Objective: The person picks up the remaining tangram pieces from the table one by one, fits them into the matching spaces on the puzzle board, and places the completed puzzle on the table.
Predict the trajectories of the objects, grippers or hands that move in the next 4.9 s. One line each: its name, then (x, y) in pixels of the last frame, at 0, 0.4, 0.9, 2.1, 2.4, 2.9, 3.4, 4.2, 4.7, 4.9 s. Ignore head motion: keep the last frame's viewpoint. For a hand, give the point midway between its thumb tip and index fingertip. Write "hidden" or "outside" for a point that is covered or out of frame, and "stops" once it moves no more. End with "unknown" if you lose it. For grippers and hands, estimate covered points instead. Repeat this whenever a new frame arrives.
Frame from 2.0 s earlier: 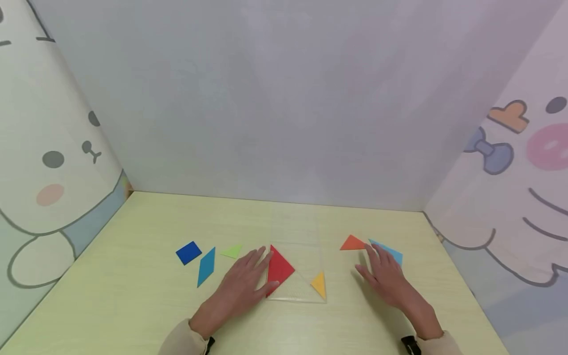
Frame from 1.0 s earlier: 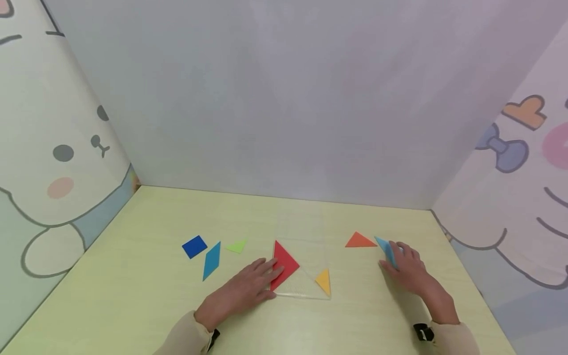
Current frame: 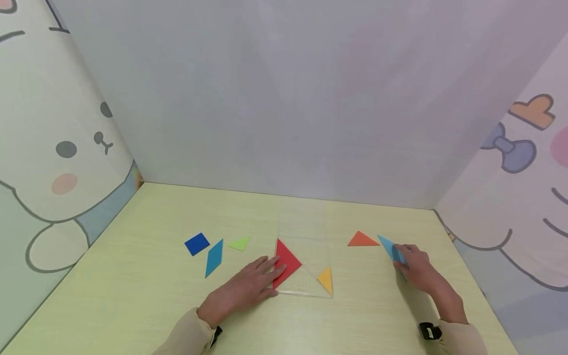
large light blue triangle: (397, 254) (398, 256) (400, 256) (397, 255) (395, 255) (390, 253) (383, 254) (368, 256) (361, 259) (357, 260)
right hand: (398, 257) (402, 256) (406, 259) (408, 254) (407, 252) (402, 251) (393, 250) (377, 251) (369, 253) (364, 253)

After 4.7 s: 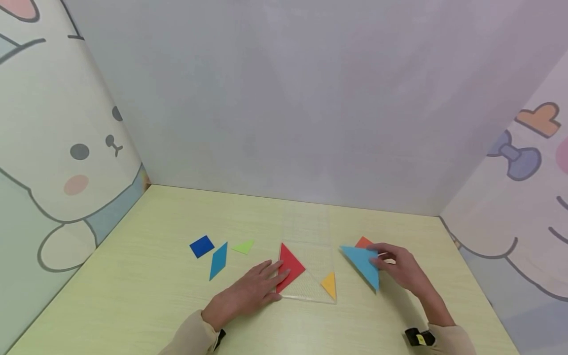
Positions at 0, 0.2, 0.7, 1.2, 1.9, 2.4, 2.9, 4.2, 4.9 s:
large light blue triangle: (365, 264) (361, 265) (350, 267) (343, 270) (331, 278) (323, 283) (316, 286) (306, 290) (305, 290)
right hand: (373, 258) (368, 258) (356, 261) (347, 263) (333, 270) (324, 276) (317, 279) (304, 281) (305, 282)

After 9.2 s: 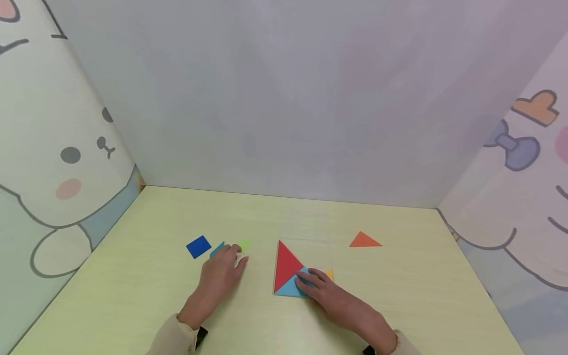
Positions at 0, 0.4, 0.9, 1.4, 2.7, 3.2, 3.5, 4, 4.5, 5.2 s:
left hand: (242, 261) (232, 259) (221, 259) (217, 262) (212, 263) (212, 261) (214, 260) (215, 260) (214, 259) (223, 253)

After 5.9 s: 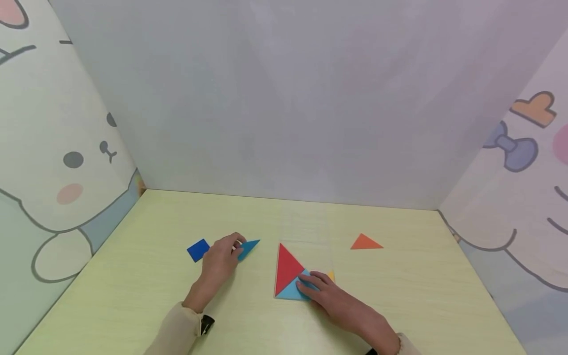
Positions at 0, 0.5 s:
blue parallelogram: (243, 251) (254, 248)
left hand: (242, 250) (253, 246)

